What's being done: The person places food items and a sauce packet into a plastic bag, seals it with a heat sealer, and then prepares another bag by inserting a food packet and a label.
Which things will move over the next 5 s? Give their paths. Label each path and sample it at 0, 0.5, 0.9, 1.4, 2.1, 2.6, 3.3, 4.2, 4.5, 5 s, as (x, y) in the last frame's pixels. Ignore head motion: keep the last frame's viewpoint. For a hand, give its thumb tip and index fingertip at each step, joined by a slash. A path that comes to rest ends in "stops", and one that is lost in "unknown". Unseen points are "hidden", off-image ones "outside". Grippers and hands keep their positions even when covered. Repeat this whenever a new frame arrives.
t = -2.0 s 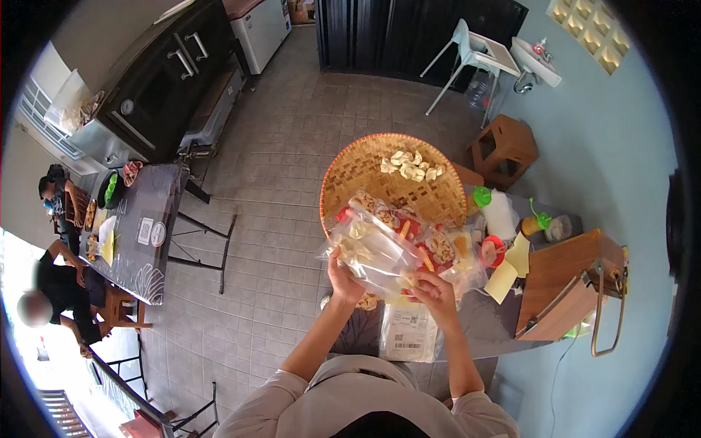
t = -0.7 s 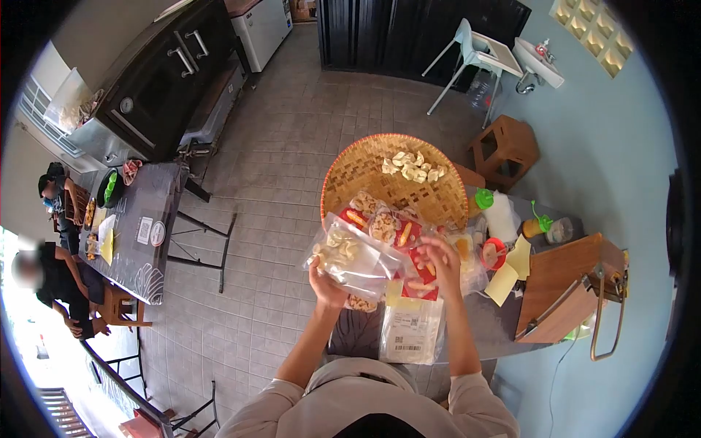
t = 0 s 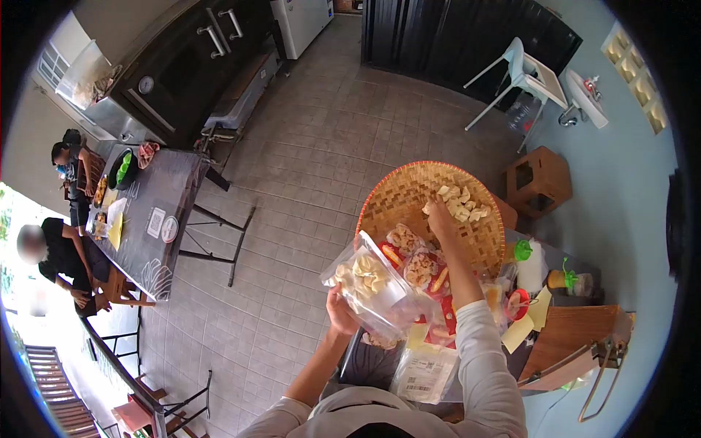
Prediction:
clear plastic bag: (378, 287) (381, 286) (410, 304) (416, 326) (419, 331) (418, 332) (417, 330) (424, 341) (422, 340) (426, 348)
handful of pale food pieces: (429, 207) (454, 246) (446, 339) (432, 355) hidden hidden hidden hidden hidden hidden
left hand: (336, 284)/(358, 271) (340, 284)/(364, 270) (375, 302)/(397, 285) unknown
right hand: (436, 211)/(432, 192) (444, 250)/(448, 242) (448, 335)/(440, 332) (439, 350)/(439, 331) (444, 357)/(445, 329) (442, 357)/(434, 337) (435, 368)/(446, 337) (472, 370)/(479, 354) (440, 370)/(449, 351) (425, 380)/(427, 362)

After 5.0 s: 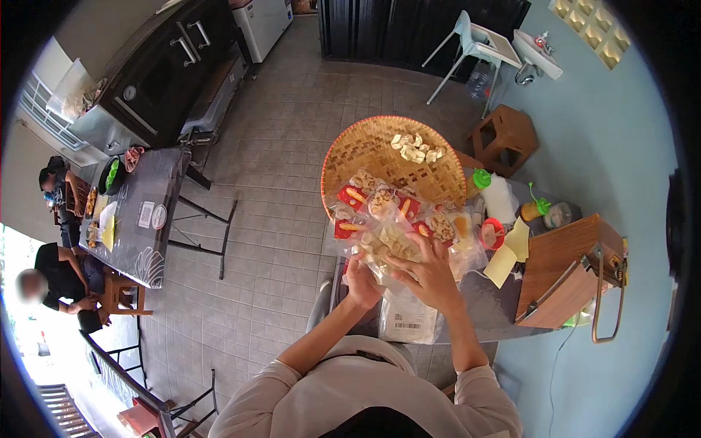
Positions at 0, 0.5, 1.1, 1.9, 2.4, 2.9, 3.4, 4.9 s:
clear plastic bag: (390, 247) (387, 250) (383, 248) (337, 216) (345, 212) (379, 256) (385, 283) (486, 277)
handful of pale food pieces: (398, 141) (398, 141) (398, 141) (393, 143) (396, 229) hidden hidden hidden
left hand: (362, 251)/(384, 239) (364, 251)/(385, 240) (345, 242)/(373, 233) (293, 216)/(313, 205) (317, 216)/(330, 203) (356, 261)/(379, 253) (371, 296)/(372, 278) (475, 286)/(477, 282)
right hand: (394, 277)/(393, 258) (392, 261)/(391, 239) (383, 244)/(379, 226) (396, 144)/(395, 139) (403, 223)/(406, 225) (401, 274)/(403, 270) (419, 324)/(411, 309) (511, 283)/(523, 279)

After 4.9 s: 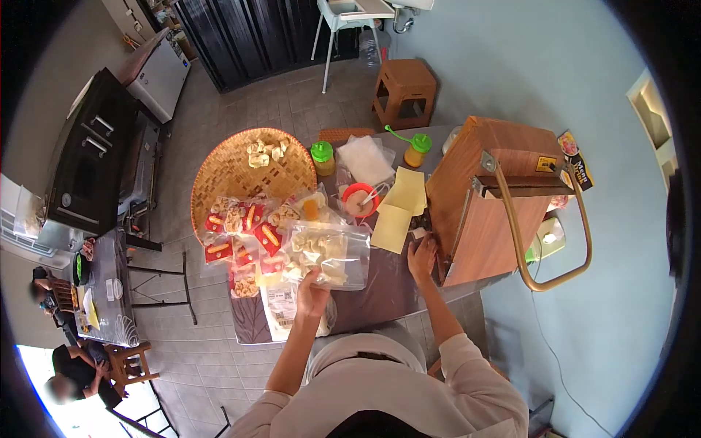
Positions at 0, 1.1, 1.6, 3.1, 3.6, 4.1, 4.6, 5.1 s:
clear plastic bag: (326, 255) (326, 268) hidden (316, 265) (314, 267) (320, 261) (343, 268) (347, 272)
orange sauce packet: (416, 243) (409, 264) (390, 270) (387, 262) (383, 261) (386, 268) (368, 267) (357, 273)
right hand: (412, 243)/(428, 233) (414, 256)/(420, 244) (390, 267)/(394, 253) (397, 277)/(390, 256) (390, 266)/(383, 257) (394, 267)/(389, 261) (378, 272)/(372, 263) (377, 284)/(370, 272)

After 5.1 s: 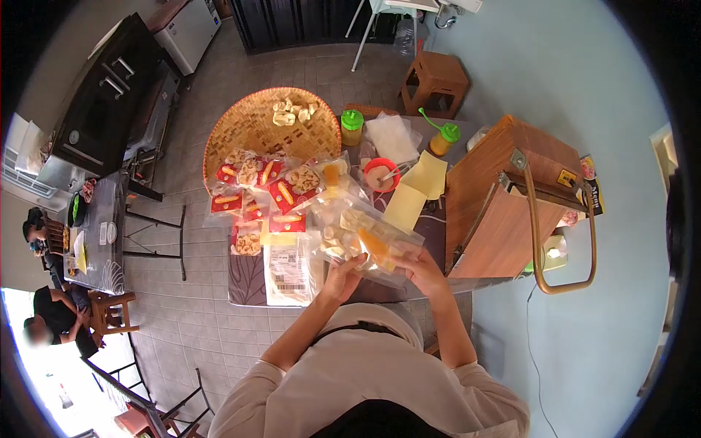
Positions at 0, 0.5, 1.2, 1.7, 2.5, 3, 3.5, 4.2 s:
clear plastic bag: (365, 241) (367, 241) (367, 242) (371, 233) (392, 243) (391, 235) (390, 267) (436, 337)
orange sauce packet: (375, 243) (376, 242) (363, 239) (352, 229) (395, 251) (396, 252) (391, 286) (428, 354)
left hand: (361, 256)/(361, 240) (363, 258)/(363, 240) (361, 259)/(361, 239) (364, 252)/(361, 235) (378, 276)/(372, 204) (393, 262)/(372, 218) (384, 289)/(382, 262) (421, 357)/(420, 339)
right hand: (394, 258)/(387, 245) (392, 257)/(384, 237) (394, 257)/(384, 239) (423, 241)/(419, 232) (422, 231)/(435, 228) (421, 237)/(422, 224) (425, 250)/(421, 238) (482, 330)/(463, 328)

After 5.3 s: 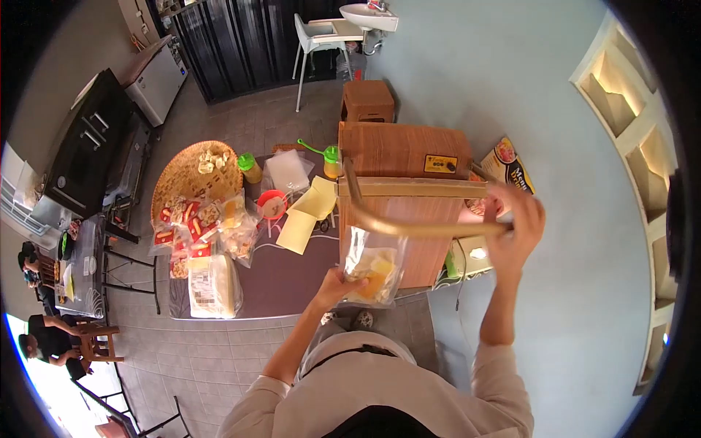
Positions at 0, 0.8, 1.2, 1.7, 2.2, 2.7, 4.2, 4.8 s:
clear plastic bag: (372, 267) (388, 219) (388, 224) stops
orange sauce packet: (373, 281) (390, 228) (389, 234) stops
heat sealer's gold lever handle: (438, 230) (431, 72) (433, 96) (434, 150) (434, 210) (433, 254) (425, 288) (424, 288)
left hand: (366, 282)/(365, 273) (384, 229)/(382, 227) (383, 233)/(381, 229) (383, 234)/(381, 226) (380, 233)/(378, 224) (382, 233)/(368, 211) (382, 235)/(375, 222) (381, 234)/(374, 222)
right hand: (490, 203)/(496, 193) (484, 83)/(480, 73) (488, 95)/(489, 90) (498, 134)/(499, 134) (496, 182)/(498, 178) (483, 219)/(485, 217) (454, 260)/(454, 256) (451, 263)/(452, 258)

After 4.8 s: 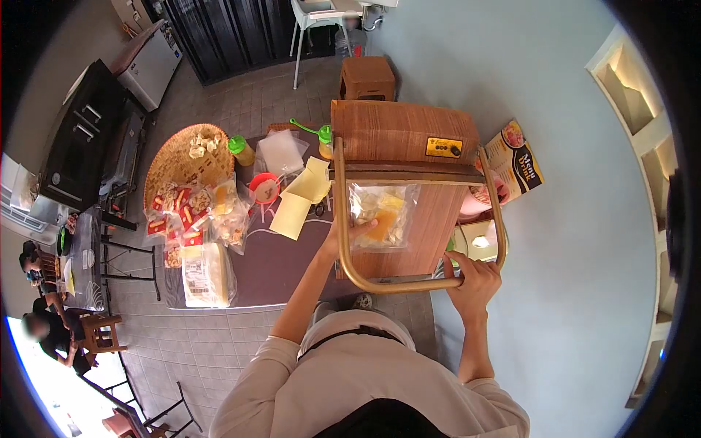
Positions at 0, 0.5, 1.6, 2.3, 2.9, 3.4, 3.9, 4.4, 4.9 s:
clear plastic bag: (382, 217) (381, 217) (381, 214) (380, 214) (381, 215) (382, 216) (383, 217) (384, 217) (401, 224)
orange sauce packet: (382, 223) (381, 223) (382, 221) (381, 220) (382, 222) (382, 221) (383, 222) (390, 219) (411, 228)
heat sealer's gold lever handle: (422, 286) (421, 285) (417, 285) (420, 286) (419, 286) (419, 285) (428, 282) (444, 94) (449, 92)
left hand: (377, 223)/(370, 210) (378, 223)/(369, 209) (377, 222)/(367, 212) (378, 224)/(367, 205) (375, 222)/(362, 205) (376, 221)/(366, 207) (376, 224)/(367, 206) (382, 230)/(374, 218) (402, 245)/(391, 235)
right hand: (452, 260)/(454, 255) (451, 261)/(452, 258) (416, 263)/(422, 284) (417, 265)/(422, 287) (417, 269)/(422, 288) (416, 267)/(422, 286) (427, 262)/(435, 281) (456, 73)/(480, 94) (451, 67)/(484, 94)

